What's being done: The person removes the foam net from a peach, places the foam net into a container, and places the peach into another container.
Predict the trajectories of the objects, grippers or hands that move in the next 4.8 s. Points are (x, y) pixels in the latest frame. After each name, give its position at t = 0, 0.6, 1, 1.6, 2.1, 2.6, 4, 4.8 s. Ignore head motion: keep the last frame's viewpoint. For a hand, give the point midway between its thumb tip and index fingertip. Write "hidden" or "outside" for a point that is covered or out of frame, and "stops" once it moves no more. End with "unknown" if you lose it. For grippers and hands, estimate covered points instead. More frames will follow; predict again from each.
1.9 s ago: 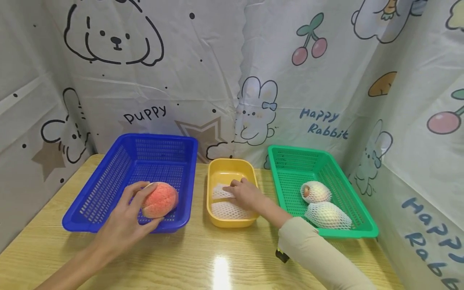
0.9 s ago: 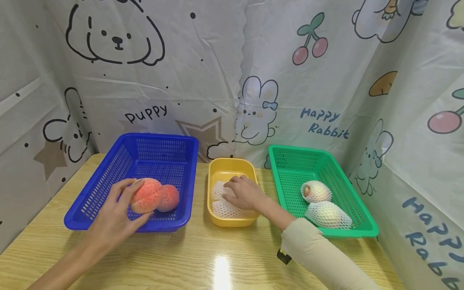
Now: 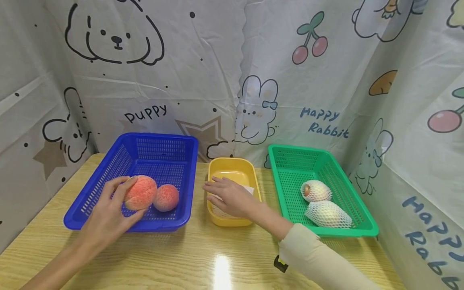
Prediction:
pink-orange peach: (140, 193) (139, 192) (139, 192) (138, 191) (135, 195) (136, 196) (136, 202) (137, 202)
right hand: (201, 191) (188, 205) (180, 209) stops

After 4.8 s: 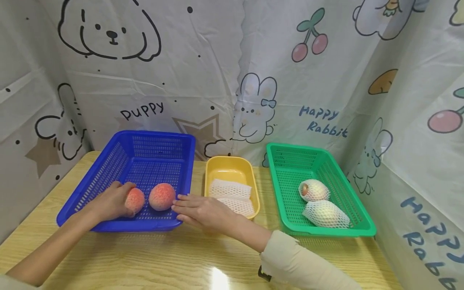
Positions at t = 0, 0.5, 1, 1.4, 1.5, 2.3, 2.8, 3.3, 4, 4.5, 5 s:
left hand: (134, 198) (135, 196) (134, 198) (135, 199) (135, 199) (141, 181) (166, 178) (185, 186) (213, 201) (232, 207) (245, 211)
right hand: (174, 211) (174, 211) (174, 211) (174, 211) (174, 211) (173, 211) (184, 205) (202, 197) (233, 191) (250, 189) (264, 189)

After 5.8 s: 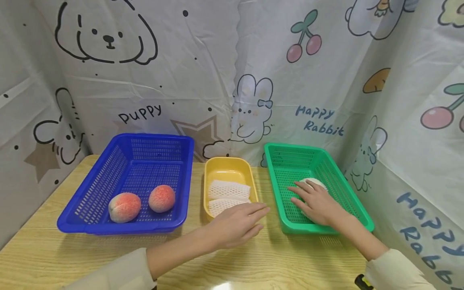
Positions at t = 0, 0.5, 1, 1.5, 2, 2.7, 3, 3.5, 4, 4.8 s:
large peach wrapped in foam net: (322, 211) (322, 211) (322, 211) (322, 211) (318, 207) stops
left hand: (260, 215) (269, 217) (281, 225) (287, 227) (290, 225) stops
right hand: (283, 192) (291, 194) (296, 195) (300, 197) (307, 201) (308, 205) (307, 206) (308, 208) (309, 210) (308, 205)

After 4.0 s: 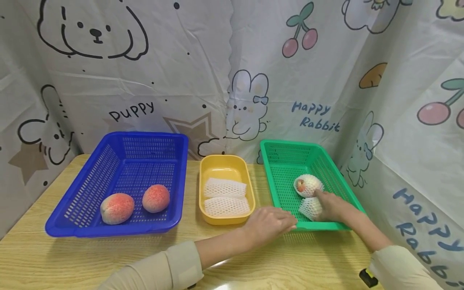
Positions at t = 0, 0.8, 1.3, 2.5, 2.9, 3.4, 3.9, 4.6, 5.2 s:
large peach wrapped in foam net: (315, 209) (314, 206) (312, 198) (303, 185) (300, 184) (294, 184) (286, 185) (279, 187) (275, 189)
left hand: (289, 222) (289, 222) (289, 222) (289, 222) (285, 221) (272, 215) (257, 211) (230, 208) (206, 211)
right hand: (306, 207) (305, 203) (304, 196) (296, 183) (292, 182) (287, 182) (279, 184) (273, 185) (269, 187)

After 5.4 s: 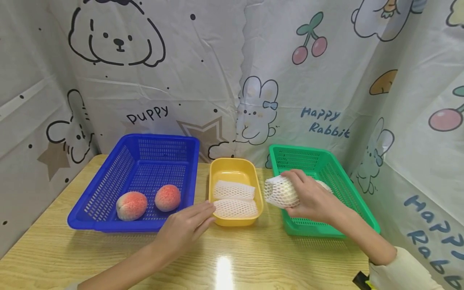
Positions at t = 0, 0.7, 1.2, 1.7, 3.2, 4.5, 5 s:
large peach wrapped in foam net: (283, 192) (280, 194) (277, 196) (273, 198) (257, 222) (242, 249) (241, 253)
left hand: (211, 211) (192, 213) (180, 217) (172, 220) stops
right hand: (277, 190) (275, 193) (270, 194) (267, 196) (252, 219) (238, 244) (236, 247)

